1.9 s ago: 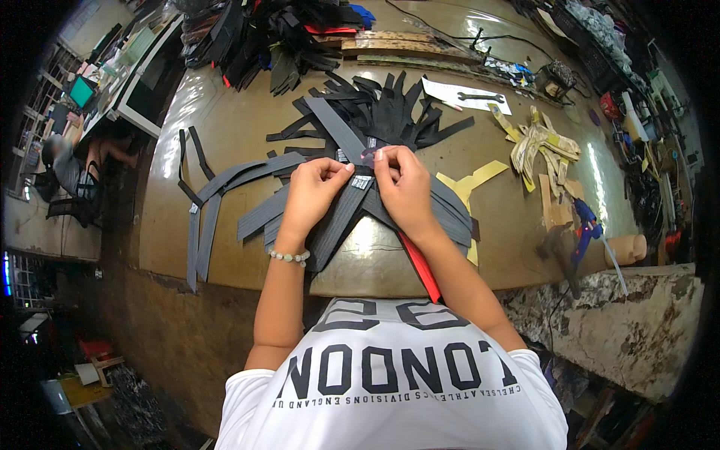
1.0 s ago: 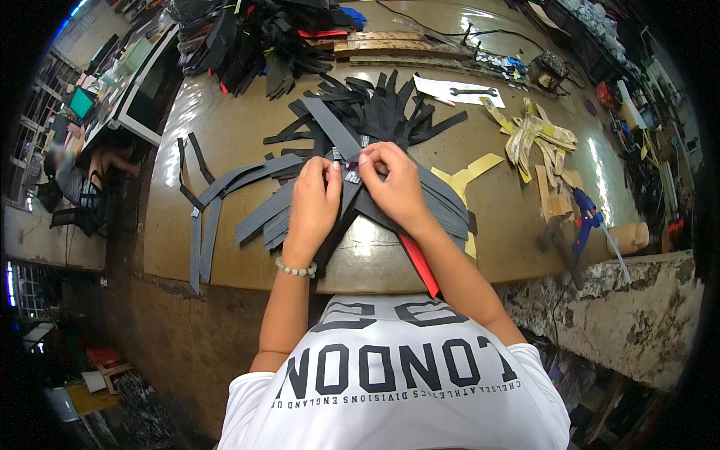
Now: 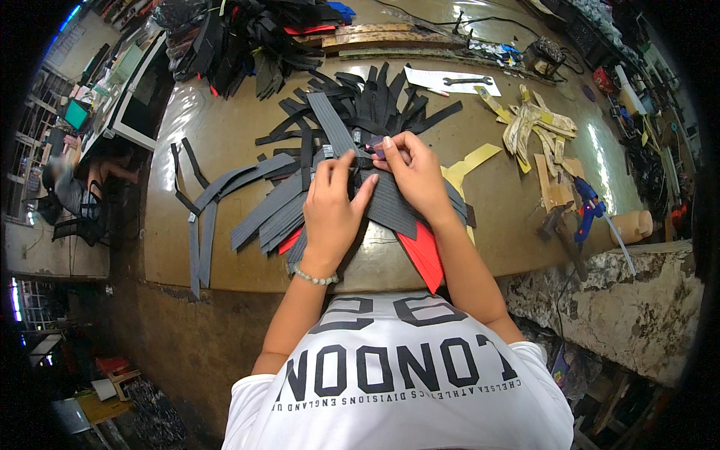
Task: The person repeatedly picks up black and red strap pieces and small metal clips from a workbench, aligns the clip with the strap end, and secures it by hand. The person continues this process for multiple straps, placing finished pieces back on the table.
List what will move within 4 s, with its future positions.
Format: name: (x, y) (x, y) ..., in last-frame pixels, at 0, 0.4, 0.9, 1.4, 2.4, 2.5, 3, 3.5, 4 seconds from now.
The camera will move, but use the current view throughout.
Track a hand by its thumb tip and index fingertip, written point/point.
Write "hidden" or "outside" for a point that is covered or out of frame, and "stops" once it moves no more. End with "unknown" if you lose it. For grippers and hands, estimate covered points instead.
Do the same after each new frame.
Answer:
small purple thread snips: (378, 148) (367, 163) (376, 155) (376, 144) (416, 120) (432, 120) (389, 139) (460, 109) (353, 157)
grey Y-shaped sandal strap: (352, 164) (352, 165) (351, 164) (348, 163) (347, 161) (349, 150) (205, 213) stops
grey Y-shaped sandal strap: hidden hidden hidden hidden hidden hidden (347, 146) (350, 169) (348, 171)
left hand: (365, 175)/(348, 160) (350, 170)/(345, 170) (347, 167)/(340, 169) (279, 162)/(288, 165) (356, 163)/(350, 143) (351, 147)/(341, 128) (252, 171)/(247, 169) (340, 167)/(323, 164) (336, 160)/(333, 163)
right hand: (381, 141)/(380, 149) (374, 159)/(379, 165) (377, 147)/(380, 152) (380, 141)/(383, 150) (431, 120)/(417, 126) (444, 119)/(429, 123) (400, 132)/(391, 139) (478, 118)/(459, 121) (358, 154)/(365, 157)

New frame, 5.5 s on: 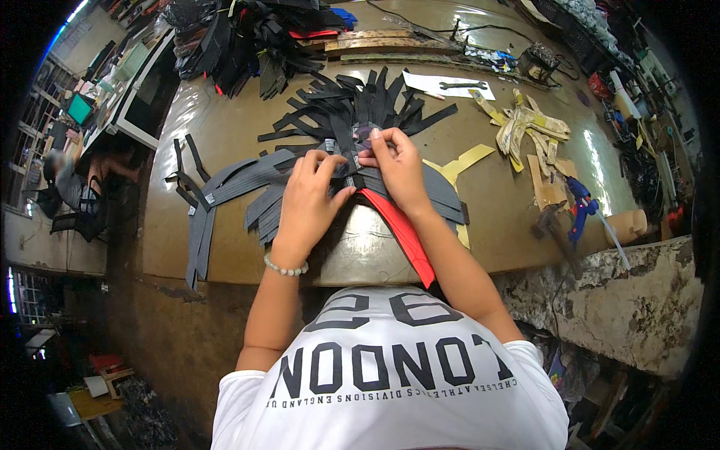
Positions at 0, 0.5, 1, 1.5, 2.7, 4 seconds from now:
small purple thread snips: (367, 139) (433, 114) (352, 150) (353, 149) (416, 123) (363, 155)
grey Y-shaped sandal strap: (350, 169) (354, 151) (347, 157) (348, 160) (355, 145) (210, 189)
left hand: (349, 189)/(341, 162) (333, 160)/(333, 151) (338, 163)/(336, 167) (338, 166)/(334, 169) (347, 148)/(341, 136) (350, 167)/(345, 163)
right hand: (373, 133)/(369, 144) (442, 113)/(427, 118) (354, 152)/(359, 155) (355, 152)/(362, 152) (430, 125)/(413, 132) (370, 150)/(374, 159)

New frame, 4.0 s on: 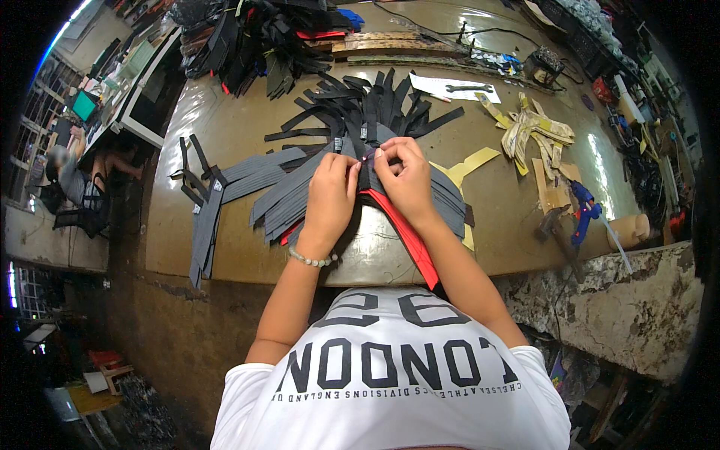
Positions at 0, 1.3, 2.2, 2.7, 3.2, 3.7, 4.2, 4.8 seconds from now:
small purple thread snips: (370, 156) (409, 128) (356, 156) (357, 155) (353, 157) (383, 139) (376, 153) (353, 155)
grey Y-shaped sandal strap: (364, 169) (356, 167) (350, 160) (352, 159) (350, 160) (363, 156) (364, 155) (352, 157)
left hand: (357, 168)/(352, 164) (356, 191)/(345, 172) (342, 161)/(339, 165) (342, 165)/(337, 170) (342, 164)/(337, 169) (365, 197)/(359, 197) (364, 168)/(358, 168) (357, 222)/(351, 223)
right hand: (377, 151)/(380, 161) (423, 128)/(413, 138) (362, 155)/(369, 158) (361, 157)/(369, 157) (360, 157)/(368, 154) (386, 130)/(389, 139) (384, 154)/(387, 155) (358, 156)/(369, 157)

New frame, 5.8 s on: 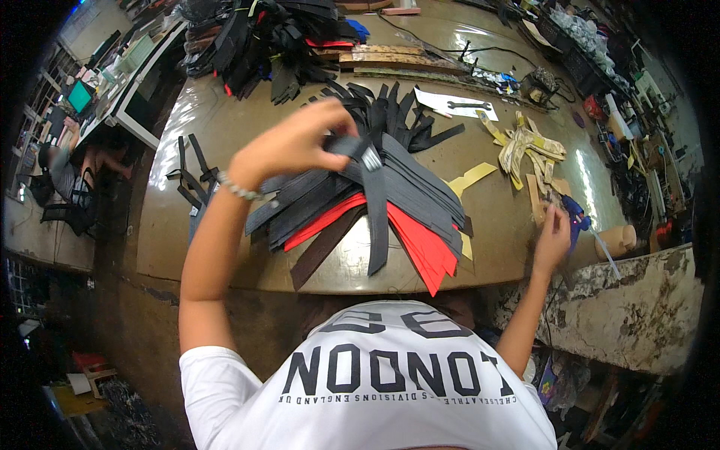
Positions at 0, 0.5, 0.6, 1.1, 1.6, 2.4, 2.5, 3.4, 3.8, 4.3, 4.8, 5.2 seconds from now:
small purple thread snips: (554, 200) (496, 177) (481, 172) (396, 149) (365, 157) (361, 161) (361, 161) (377, 155) (368, 160) (394, 144) (399, 155) (368, 166)
grey Y-shaped sandal strap: (364, 151) (203, 197) stops
grey Y-shaped sandal strap: hidden (335, 165) (340, 163) (364, 162) (362, 164) (355, 168) (354, 168) (369, 166) (364, 170) (375, 171) (368, 167) (364, 169)
left hand: (338, 162)/(347, 134) (289, 177)/(277, 166) (334, 181)/(319, 169) (360, 177)/(342, 170) (354, 160)/(352, 160) (332, 148)/(330, 156) (330, 148)/(329, 156) (363, 151)/(351, 154) (354, 149)/(349, 156) (380, 206)/(374, 182) (359, 163)/(354, 163) (351, 169)/(343, 176)
right hand: (553, 207)/(553, 206) (554, 227)/(556, 227) (558, 221)/(559, 220) (399, 144)/(393, 153) (372, 158)/(378, 161) (368, 157)/(376, 162) (367, 157)/(376, 163) (385, 151)/(386, 160) (374, 156)/(381, 161) (403, 138)/(393, 151) (415, 145)/(403, 151) (373, 165)/(378, 168)

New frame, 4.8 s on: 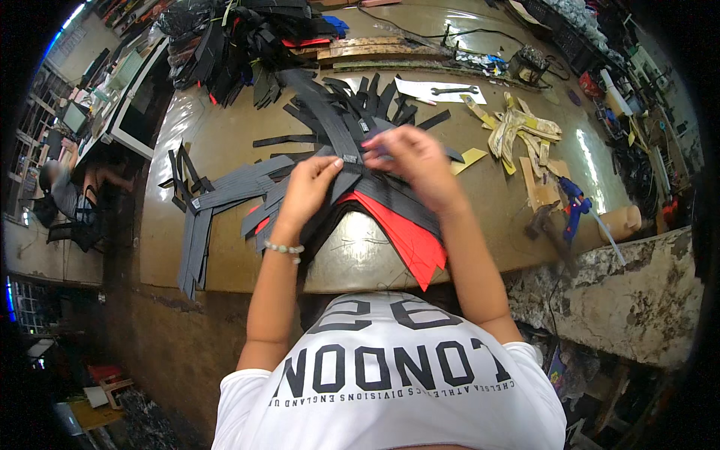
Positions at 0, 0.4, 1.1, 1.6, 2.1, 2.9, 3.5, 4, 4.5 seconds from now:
small purple thread snips: (377, 148) (348, 162) (364, 155) (346, 167) (347, 168) (408, 140) (372, 161) (388, 142) (426, 134)
grey Y-shaped sandal strap: (350, 163) (345, 165) (348, 168) (342, 171) (344, 169) (354, 169) (359, 168) (353, 169) (177, 149)
left hand: (339, 160)/(336, 160) (334, 167)/(327, 174) (344, 175)/(335, 172) (329, 170)/(325, 172) (335, 171)/(328, 176) (365, 239)/(361, 234) (356, 161)/(351, 164) (386, 243)/(368, 239) (180, 177)/(181, 176)
right hand: (393, 136)/(381, 144) (353, 161)/(359, 164) (366, 149)/(365, 159) (350, 172)/(359, 174) (353, 166)/(361, 167) (414, 135)/(402, 144) (379, 157)/(384, 163) (395, 142)/(388, 153) (436, 129)/(423, 139)

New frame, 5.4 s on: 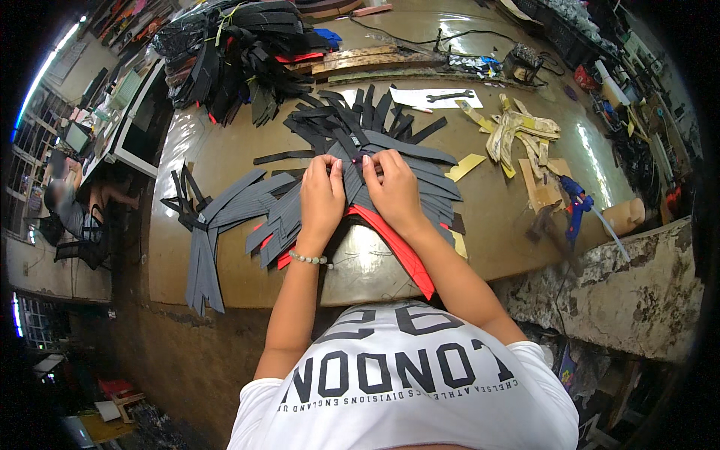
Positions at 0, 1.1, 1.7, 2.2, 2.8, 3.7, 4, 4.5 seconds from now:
small purple thread snips: (359, 160) (471, 128) (360, 169) (349, 184) (399, 147) (372, 175) (376, 162) (437, 139)
grey Y-shaped sandal strap: (353, 163) (358, 173) (353, 180) (349, 182) (353, 183) (358, 180) (358, 178) (199, 157)
left hand: (337, 164)/(332, 165) (354, 187)/(345, 171) (345, 188)/(339, 190) (339, 193)/(338, 200) (369, 236)/(360, 235) (349, 183)/(346, 178) (344, 185)/(348, 165) (194, 174)/(191, 167)
right hand: (365, 161)/(374, 167) (474, 130)/(469, 134) (370, 167)/(371, 173) (356, 189)/(365, 188) (408, 142)/(396, 152) (378, 178)/(385, 180) (383, 160)/(386, 166) (443, 135)/(430, 141)

